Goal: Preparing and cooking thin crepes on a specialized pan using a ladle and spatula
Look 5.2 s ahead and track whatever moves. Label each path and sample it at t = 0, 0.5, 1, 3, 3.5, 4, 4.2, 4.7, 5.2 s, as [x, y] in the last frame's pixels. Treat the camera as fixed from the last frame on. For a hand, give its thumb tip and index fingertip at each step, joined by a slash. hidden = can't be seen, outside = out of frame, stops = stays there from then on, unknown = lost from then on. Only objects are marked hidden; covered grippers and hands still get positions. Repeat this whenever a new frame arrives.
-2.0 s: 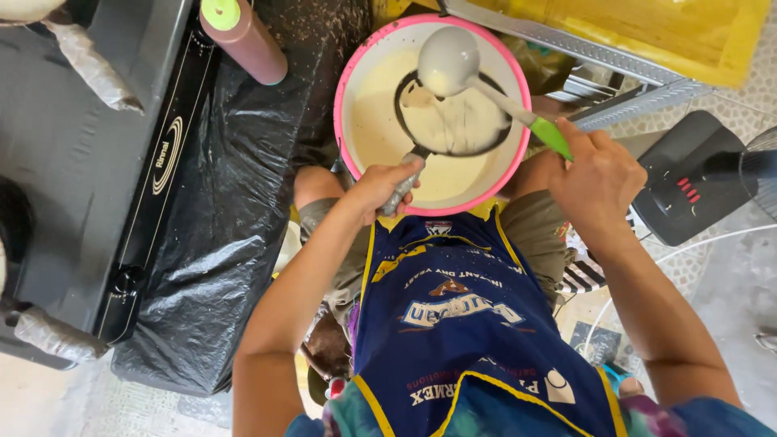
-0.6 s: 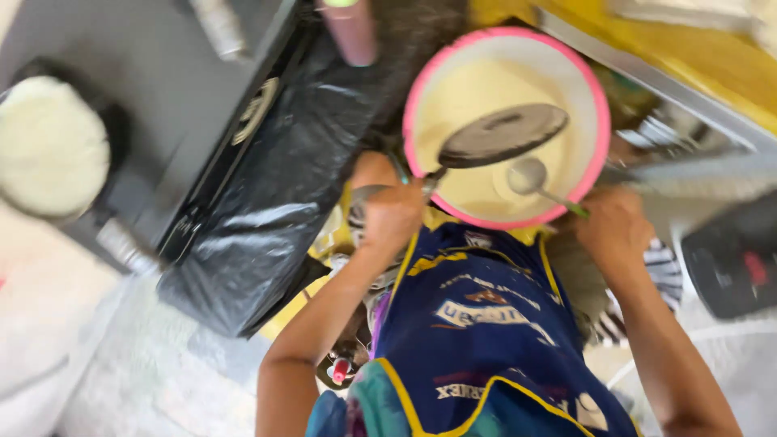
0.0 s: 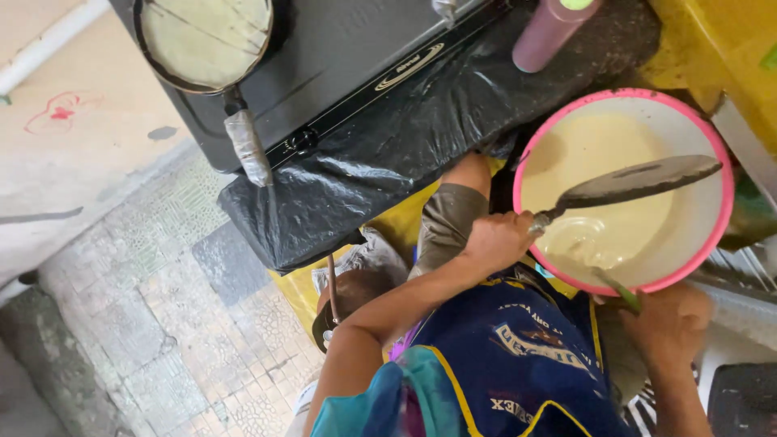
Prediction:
black crepe pan with wrapped handle: [639, 182] [618, 204] [209, 22] [219, 51] stops
black crepe pan with wrapped handle: [204, 29] [229, 37] outside outside [317, 144] [510, 167] [556, 202] [567, 193] [355, 83]
ladle with green handle: [603, 277] [590, 297] stops
chocolate squeeze bottle with green cap: [549, 32] [549, 32] [549, 32] [549, 32] [549, 32] [591, 223] [623, 209] [641, 297] [488, 53]
left hand: [538, 229]/[522, 221] [504, 231]/[501, 225] [276, 120]/[296, 130] [575, 238]/[563, 173] [389, 274]/[385, 269] [458, 252]/[448, 265] [488, 265]/[474, 278] [488, 258]/[477, 270] [371, 249]/[372, 252]
right hand: [625, 310]/[645, 282] [263, 134]/[264, 144] [390, 20]/[327, 26] [769, 155]/[700, 173] [485, 95]/[558, 57] [549, 225]/[584, 185] [590, 226]/[631, 193] [598, 276]/[636, 254] [456, 72]/[508, 27]

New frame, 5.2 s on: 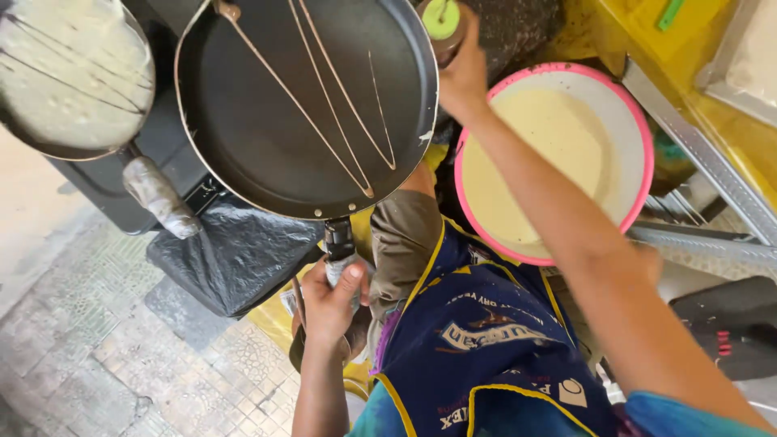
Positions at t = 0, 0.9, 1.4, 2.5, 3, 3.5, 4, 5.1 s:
black crepe pan with wrapped handle: [307, 91] [600, 165] [517, 133] [552, 116] [541, 120] [590, 166] [602, 173] [580, 174]
ladle with green handle: [577, 263] [577, 263] [564, 238] [659, 168] [660, 176] [666, 187] [714, 202] [617, 247]
chocolate squeeze bottle with green cap: [442, 32] [471, 53] stops
left hand: [359, 267]/[360, 268] [549, 274]/[527, 285] [490, 229]/[464, 229] [517, 174]/[503, 194] [510, 216]/[512, 228] [556, 200]/[535, 220] [543, 231]/[528, 242] [518, 209]/[504, 206]
right hand: [412, 58]/outside [661, 344]/[663, 350] [596, 253]/[596, 248] [730, 245]/[743, 213] [728, 258]/[738, 224] [694, 264]/[716, 240] [730, 282]/[759, 259] [650, 288]/[644, 272]

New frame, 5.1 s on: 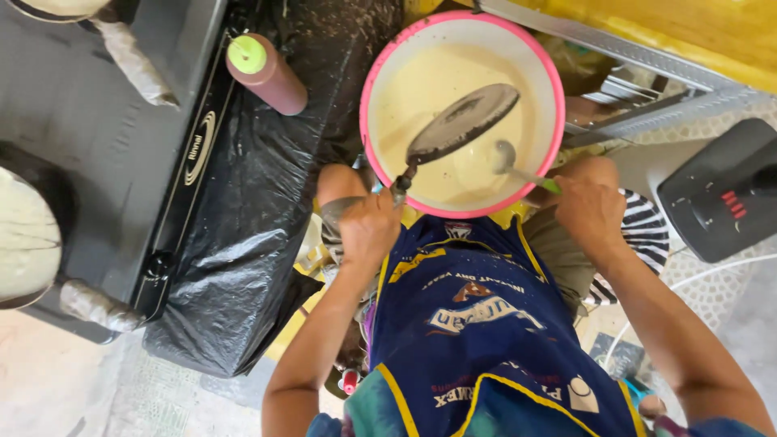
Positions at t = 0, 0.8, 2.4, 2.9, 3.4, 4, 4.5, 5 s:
black crepe pan with wrapped handle: [463, 124] [443, 118] [76, 6] stops
black crepe pan with wrapped handle: [58, 7] [58, 7] hidden hidden hidden [133, 192] [312, 192] [428, 175]
ladle with green handle: [527, 175] hidden [527, 214] stops
chocolate squeeze bottle with green cap: [267, 75] [267, 75] [267, 75] [267, 75] [267, 75] [267, 75] [397, 122] [533, 226]
left hand: [400, 194]/[384, 198] [433, 212]/[433, 224] unknown
right hand: [573, 199]/[562, 186] [303, 177]/[298, 166] outside unknown

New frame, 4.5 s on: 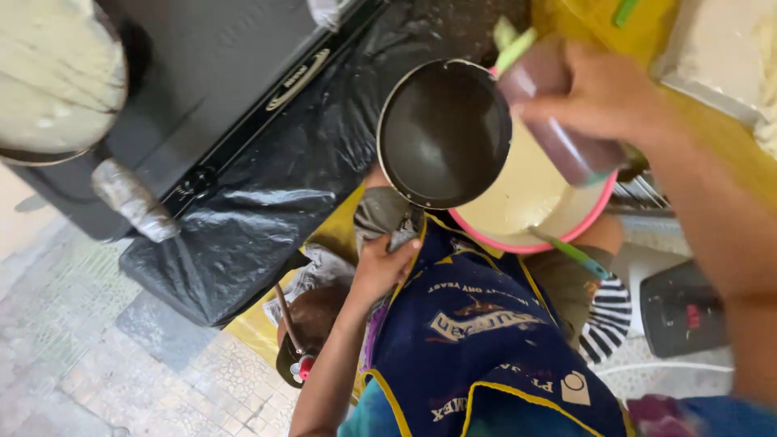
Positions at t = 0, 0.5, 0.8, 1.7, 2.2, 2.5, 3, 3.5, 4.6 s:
black crepe pan with wrapped handle: [444, 134] [551, 172] [532, 147] [511, 82] [587, 102] [585, 109] [561, 128] [556, 103] [612, 153]
ladle with green handle: [563, 248] [563, 248] [563, 248] [595, 218] [613, 201] [660, 206] [643, 186] [680, 145] [680, 162]
chocolate squeeze bottle with green cap: [559, 109] [612, 262] [617, 249] [410, 16] stops
left hand: [414, 242]/[403, 257] [479, 247]/[464, 259] [464, 236]/[451, 249] [444, 208]/[408, 209] [479, 172]/[453, 161] [476, 162]/[455, 151] [490, 172]/[473, 191] [482, 164]/[475, 187] [520, 209]/[503, 220]
right hand: [526, 116]/[564, 76] [572, 249]/[617, 240] [581, 229]/[616, 202] [519, 195]/[536, 173] [633, 225]/[629, 227] [698, 247]/[702, 237] [686, 242]/[702, 218] [694, 220]/[718, 188] [673, 235]/[703, 213]

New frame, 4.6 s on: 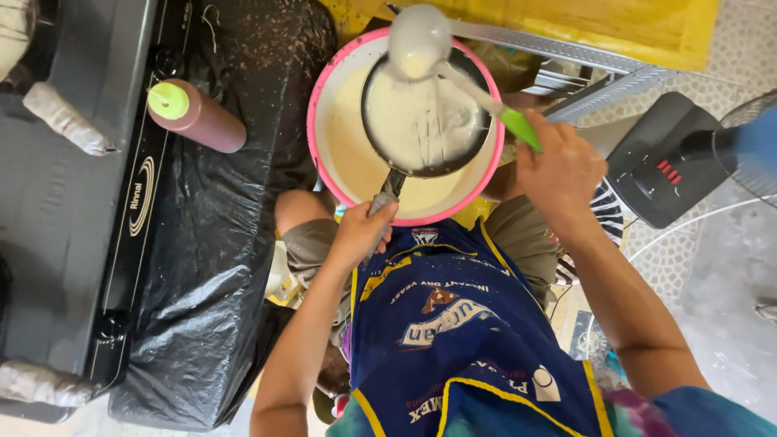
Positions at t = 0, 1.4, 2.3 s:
black crepe pan with wrapped handle: [426, 110] [401, 95] [419, 131]
ladle with green handle: [471, 89] [484, 102] [477, 187]
left hand: [393, 205]/[390, 221] [375, 200]/[372, 215] [358, 209]/[340, 202]
right hand: [523, 146]/[531, 114] [529, 167]/[537, 139] [505, 202]/[504, 199]

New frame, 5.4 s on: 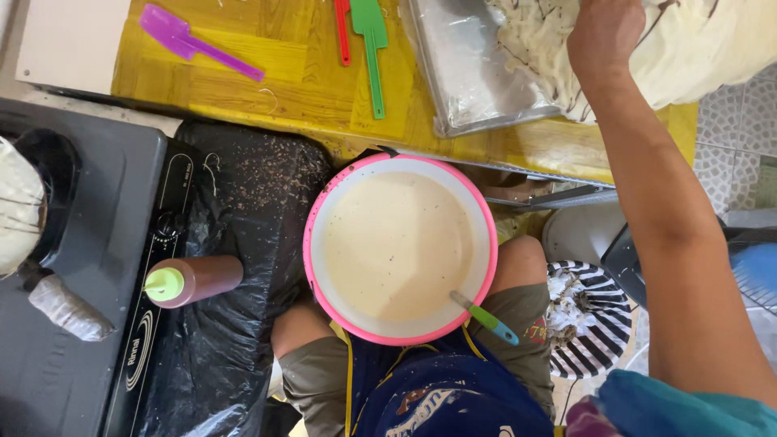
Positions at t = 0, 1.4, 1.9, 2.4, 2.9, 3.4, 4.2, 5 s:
black crepe pan with wrapped handle: hidden [305, 343] [355, 335] [124, 427] [222, 365] [356, 261] [340, 254] [341, 232]
ladle with green handle: [478, 313] [478, 313] [478, 313] [478, 313] [475, 281] [472, 245] [408, 253] [410, 270]
chocolate squeeze bottle with green cap: [194, 279] [399, 332] [466, 303] [292, 260] [197, 260] stops
left hand: [230, 424]/[233, 412] [354, 404]/[356, 412] [379, 391]/[382, 399] outside outside [346, 332]/[325, 341] [331, 302]/[334, 321] [366, 299]/[381, 306]
right hand: [596, 9]/[591, 2] [396, 341]/[386, 285] [455, 329]/[467, 280] [284, 308]/[277, 247] [384, 297]/[380, 269] [514, 250]/[514, 249] [489, 274]/[477, 251] [495, 299]/[478, 278]

